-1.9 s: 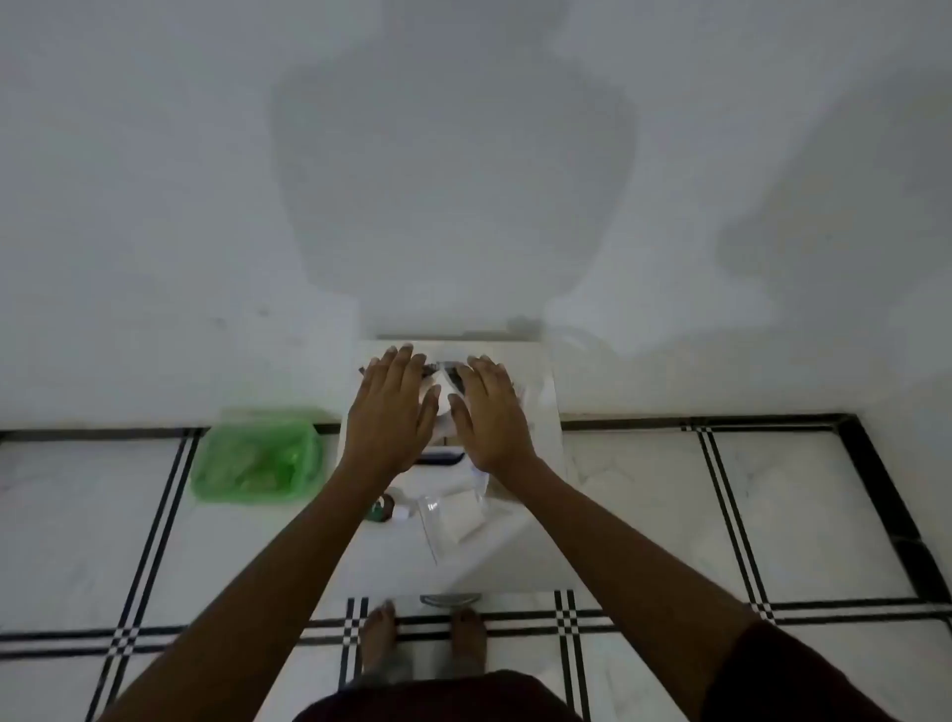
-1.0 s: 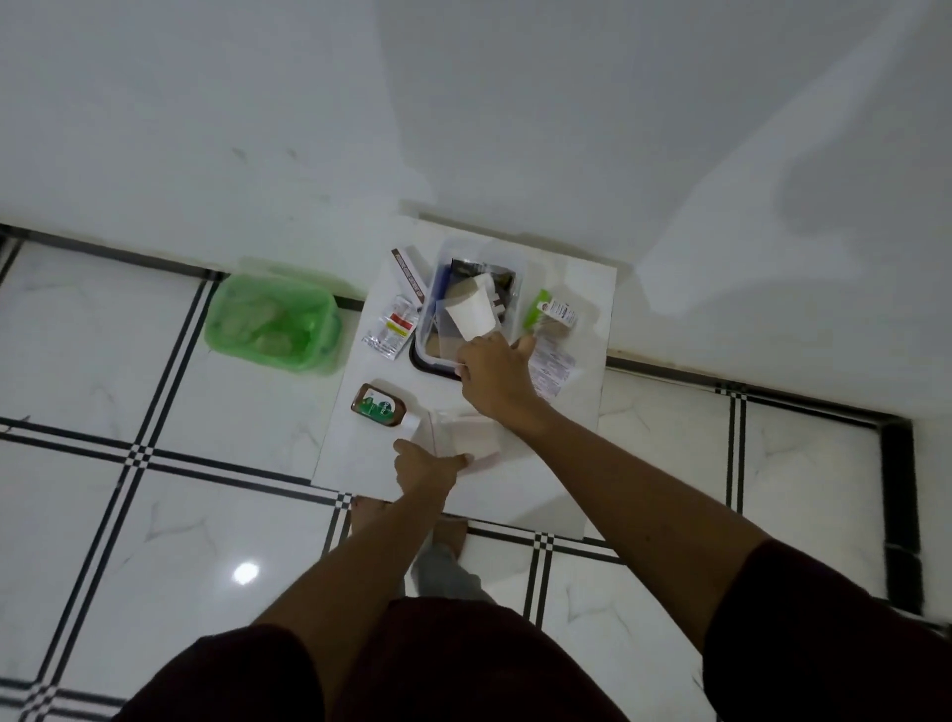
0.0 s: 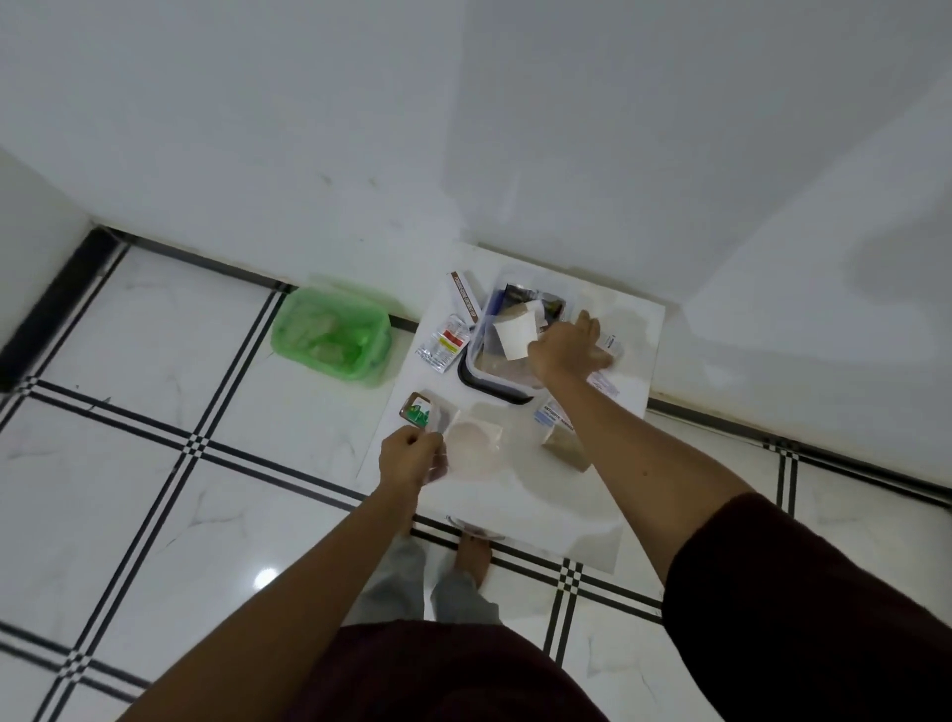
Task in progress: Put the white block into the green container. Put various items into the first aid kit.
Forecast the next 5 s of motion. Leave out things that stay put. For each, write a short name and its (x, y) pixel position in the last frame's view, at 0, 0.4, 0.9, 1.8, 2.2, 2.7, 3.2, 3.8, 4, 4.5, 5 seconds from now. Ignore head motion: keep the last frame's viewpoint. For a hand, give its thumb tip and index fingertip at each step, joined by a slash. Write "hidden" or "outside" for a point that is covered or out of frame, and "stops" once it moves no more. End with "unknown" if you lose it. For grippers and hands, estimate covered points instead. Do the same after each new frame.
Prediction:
white gauze pad in clear wrapper: (518, 333) (498, 276) (362, 295) (348, 343) stops
white gauze pad in clear wrapper: (470, 442) (394, 359) (269, 286) hidden hidden hidden hidden hidden hidden hidden hidden
narrow white and red ointment box: (464, 296) (464, 296) (464, 296) (464, 296) (464, 296) (464, 296) (464, 296) (472, 295) (469, 270) (536, 324) (532, 346)
clear jar with green lid: (596, 343) (596, 343) (596, 343) (596, 343) (596, 343) (596, 343) (596, 343) (591, 336) (597, 329) (583, 273) (524, 295)
left hand: (437, 449)/(436, 448) (378, 381)/(369, 382) (270, 309)/(258, 307) (286, 329)/(284, 328) (337, 283)/(336, 273) (455, 311)/(459, 299) (449, 282)/(490, 267) (459, 298)/(475, 282) (451, 280)/(466, 256) (501, 330)/(529, 305) (512, 348)/(511, 347)
right hand: (538, 348)/(547, 340) (516, 289)/(516, 293) (334, 282)/(340, 290) (333, 328)/(340, 330) (358, 278)/(361, 277) (480, 304)/(481, 293) (585, 312)/(589, 282) (580, 354)/(597, 314) (580, 345)/(602, 306) (560, 294)/(595, 244) (526, 314)/(526, 273)

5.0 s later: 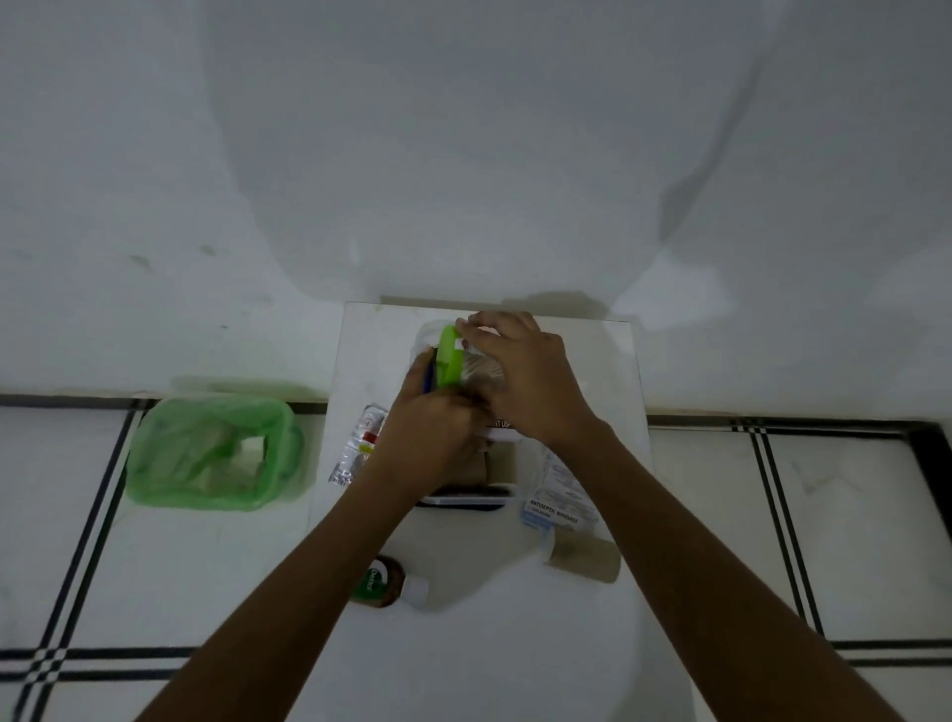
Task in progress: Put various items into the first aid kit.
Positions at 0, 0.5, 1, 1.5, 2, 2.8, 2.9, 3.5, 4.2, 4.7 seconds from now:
narrow white and red ointment box: (498, 432) (450, 429) stops
clear jar with green lid: (466, 359) (483, 383) stops
brown antiseptic bottle with white cap: (384, 582) (384, 582) (387, 591) (350, 540) (502, 457) (472, 475) stops
tan bandage roll: (582, 554) (582, 554) (562, 550) (583, 483) (516, 395) (472, 429) (470, 430) (490, 443) stops
silver sachet with red and yellow label: (359, 445) (359, 445) (359, 445) (359, 445) (359, 445) (359, 445) (362, 444) (382, 437) (355, 417) (451, 326)
white printed packet with blue stripe: (561, 496) (561, 496) (561, 496) (561, 496) (561, 496) (561, 496) (561, 496) (563, 492) (555, 479) (631, 352)
left hand: (469, 439)/(468, 438) (398, 519)/(395, 488) (358, 615)/(389, 575) (324, 580)/(348, 529) (508, 479)/(509, 446) (438, 488)/(455, 477) (411, 469)/(425, 449) (393, 485)/(362, 440) (348, 446)/(350, 455) (424, 371)/(443, 332)
right hand: (477, 387)/(461, 329) (529, 422)/(530, 378) (575, 596)/(567, 548) (589, 524)/(595, 484) (518, 420)/(513, 373) (485, 437)/(475, 423) (486, 439)/(476, 430) (549, 516)/(569, 421) (544, 504)/(558, 460) (576, 383)/(574, 378)

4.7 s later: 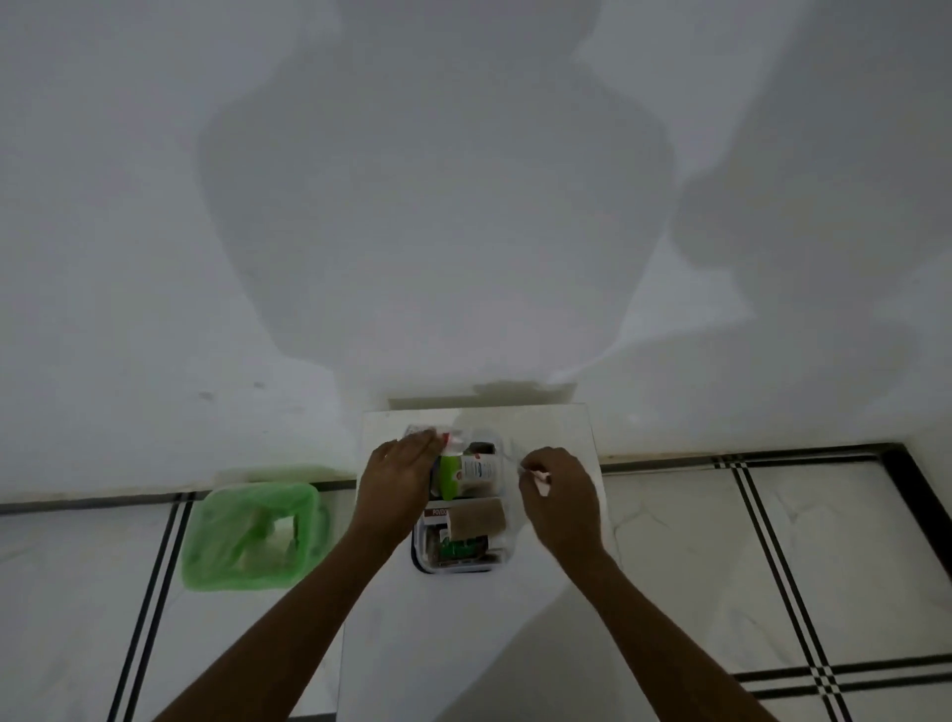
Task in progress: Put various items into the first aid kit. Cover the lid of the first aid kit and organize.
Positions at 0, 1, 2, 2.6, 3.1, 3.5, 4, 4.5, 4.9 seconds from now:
silver sachet with red and yellow label: (440, 439) (464, 448) (464, 448) hidden hidden hidden hidden hidden hidden
white printed packet with blue stripe: (534, 475) (458, 513) (444, 551) (444, 551) hidden hidden hidden hidden hidden
clear plastic first aid box: (463, 503) (463, 503) (403, 515) (462, 515) (465, 545) (467, 571) hidden hidden hidden
dark lid with first aid label: (419, 560) (419, 560) (471, 504) (487, 447) (472, 489) (473, 493) (461, 504) stops
left hand: (424, 473)/(435, 443) (412, 461)/(403, 436) (355, 520)/(365, 504) (421, 513)/(426, 495) (427, 488)/(422, 488) (436, 489)/(433, 484) (417, 514)/(421, 515) (425, 505)/(425, 523) (423, 488)/(420, 511)
right hand: (528, 474)/(525, 470) (452, 506)/(464, 498) (494, 526)/(505, 538) (473, 483)/(475, 466) (420, 530)/(429, 519) (515, 481)/(519, 503) (505, 485)/(508, 490) (500, 480)/(503, 497) (499, 480)/(500, 497)

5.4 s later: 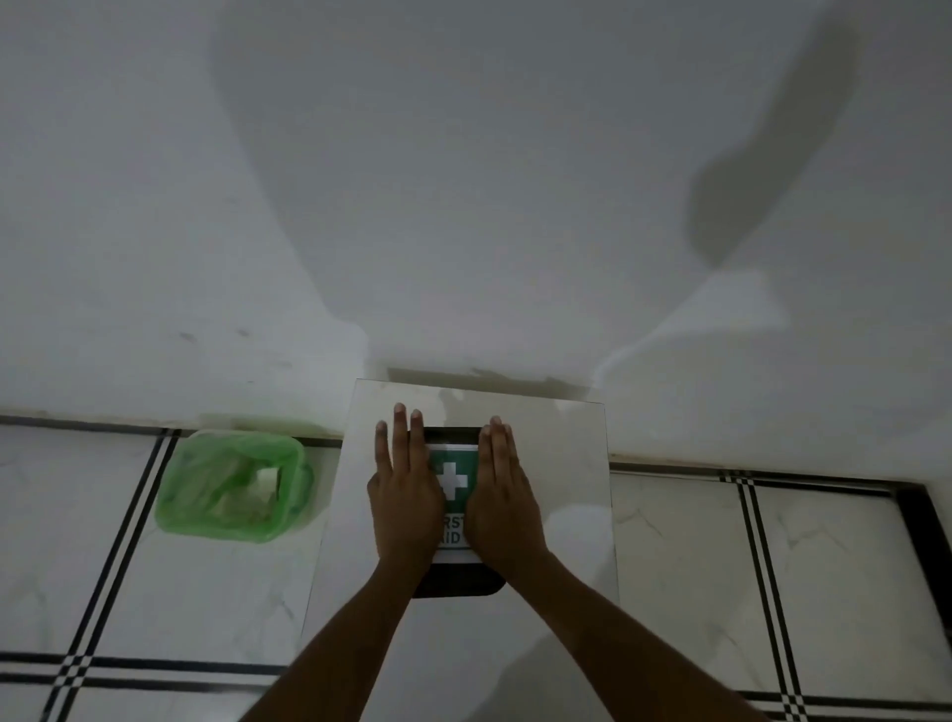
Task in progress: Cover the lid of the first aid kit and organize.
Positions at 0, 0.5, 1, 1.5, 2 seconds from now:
left hand: (432, 461)/(412, 411) (431, 448)/(417, 412) (409, 413)/(415, 443) (419, 417)/(415, 454) (448, 485)/(428, 436)
right hand: (448, 483)/(489, 431) (488, 430)/(483, 439) (484, 425)/(484, 447) (486, 422)/(490, 455) (457, 486)/(490, 439)

